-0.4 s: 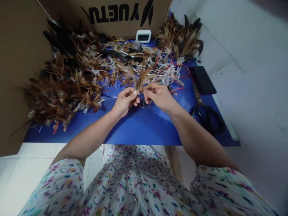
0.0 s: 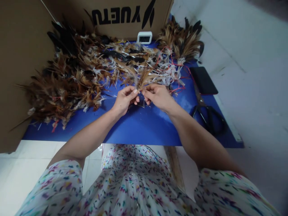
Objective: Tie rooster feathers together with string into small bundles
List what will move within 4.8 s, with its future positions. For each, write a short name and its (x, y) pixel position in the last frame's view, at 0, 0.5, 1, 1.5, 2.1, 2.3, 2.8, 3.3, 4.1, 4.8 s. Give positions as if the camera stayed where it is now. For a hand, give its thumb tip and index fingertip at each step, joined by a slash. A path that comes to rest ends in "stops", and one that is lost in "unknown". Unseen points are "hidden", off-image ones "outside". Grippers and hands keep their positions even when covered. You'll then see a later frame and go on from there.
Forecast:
small brown feather bundle: (142, 80) (144, 82) (143, 82) (140, 80) (143, 94) (145, 96) (148, 85) (145, 80) stops
left hand: (142, 89)/(136, 94) (144, 91)/(139, 96) (144, 89)/(137, 96) (139, 88)/(134, 94) (142, 98)/(140, 100) (146, 101)/(142, 103) (143, 92)/(139, 95) (140, 89)/(135, 94) (140, 92)/(139, 96) (143, 89)/(138, 96)
right hand: (138, 91)/(143, 94) (140, 96)/(144, 100) (140, 96)/(140, 98) (145, 91)/(144, 94) (145, 90)/(145, 93) (145, 92)/(145, 94) (141, 96)/(146, 97) (139, 93)/(139, 94) (140, 90)/(141, 92) (141, 90)/(145, 92)

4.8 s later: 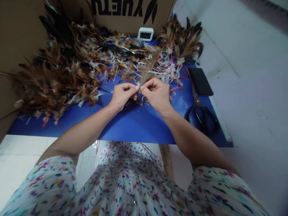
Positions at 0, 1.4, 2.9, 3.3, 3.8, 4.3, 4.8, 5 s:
small brown feather bundle: (144, 78) (141, 85) (138, 88) (139, 89) (139, 90) (139, 92) (139, 96) (139, 96)
left hand: (142, 85)/(137, 93) (137, 82)/(135, 87) (139, 87)/(136, 86) (140, 86)/(135, 84) (141, 88)/(137, 85) (141, 90)/(137, 84) (142, 93)/(138, 86) (141, 92)/(138, 86)
right hand: (140, 86)/(144, 89) (135, 88)/(142, 91) (138, 89)/(141, 90) (138, 88)/(141, 89) (139, 87)/(141, 89) (138, 89)/(141, 89) (138, 93)/(142, 91) (139, 91)/(142, 92)

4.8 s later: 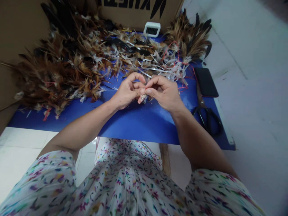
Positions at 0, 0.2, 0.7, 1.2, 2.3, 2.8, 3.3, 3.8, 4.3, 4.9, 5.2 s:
right hand: (144, 90)/(147, 89) (145, 89)/(147, 90) (147, 87)/(147, 89) (147, 83)/(149, 88) (143, 86)/(147, 87) (145, 81)/(147, 87) (144, 85)/(148, 87) (142, 86)/(148, 88) (142, 85)/(148, 88) (142, 86)/(144, 87) (140, 90)/(143, 90)

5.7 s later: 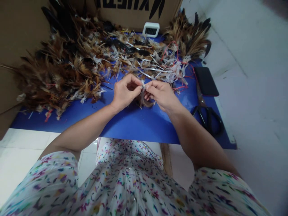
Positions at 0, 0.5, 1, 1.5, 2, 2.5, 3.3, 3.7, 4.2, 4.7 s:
small brown feather bundle: (144, 98) (141, 101) (140, 100) (142, 103) (142, 104) (142, 97) (142, 94) (140, 94) (140, 97) (130, 66)
single tan feather: hidden hidden hidden hidden hidden (150, 108) (151, 105) (147, 104) (149, 105) (160, 98)
left hand: (143, 86)/(139, 86) (144, 86)/(139, 84) (141, 87)/(142, 85) (140, 91)/(144, 88) (142, 90)/(145, 86) (142, 88)/(144, 82) (141, 85)/(142, 81) (139, 84)/(140, 79) (147, 85)/(141, 89) (120, 64)/(119, 69)
right hand: (141, 85)/(144, 90) (140, 85)/(144, 90) (140, 87)/(142, 89) (146, 92)/(146, 93) (146, 92)/(146, 94) (147, 90)/(148, 93) (150, 89)/(150, 91) (149, 91)/(148, 92) (147, 90)/(147, 93) (162, 74)/(161, 78)

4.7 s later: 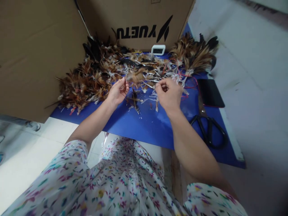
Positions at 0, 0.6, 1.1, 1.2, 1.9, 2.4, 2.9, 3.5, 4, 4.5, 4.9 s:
small brown feather bundle: (134, 78) (101, 88) (75, 66) (81, 73) hidden hidden hidden hidden hidden hidden hidden
left hand: (126, 77)/(125, 80) (99, 96)/(94, 95) (74, 67)/(70, 73) (79, 68)/(73, 71) (132, 85)/(133, 84) (135, 94)/(135, 92) (137, 95)/(137, 92) (138, 98)/(139, 95) (137, 89)/(137, 95) (137, 86)/(133, 95) (139, 90)/(134, 98)
right hand: (158, 85)/(157, 87) (153, 91)/(151, 93) (151, 93)/(149, 95) (151, 93)/(149, 95) (155, 91)/(153, 93) (156, 93)/(153, 94) (158, 92)/(152, 90) (144, 98)/(143, 93) (141, 95)/(136, 91) (138, 98)/(133, 95) (138, 98)/(137, 98)

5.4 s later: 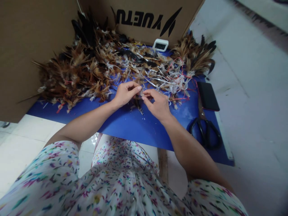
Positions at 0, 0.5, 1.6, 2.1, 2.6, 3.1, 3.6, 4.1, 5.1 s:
left hand: (144, 87)/(139, 92) (137, 77)/(134, 84) (148, 94)/(144, 94) (148, 94)/(143, 96) (148, 96)/(143, 95) (148, 94)/(140, 98) (148, 96)/(143, 96) (147, 93)/(139, 96) (123, 68)/(124, 70)
right hand: (144, 97)/(141, 95) (145, 97)/(142, 93) (145, 97)/(144, 93) (144, 97)/(144, 94) (144, 97)/(144, 94) (144, 97)/(143, 94) (144, 98)/(143, 94) (143, 98)/(142, 94) (142, 94)/(138, 89)

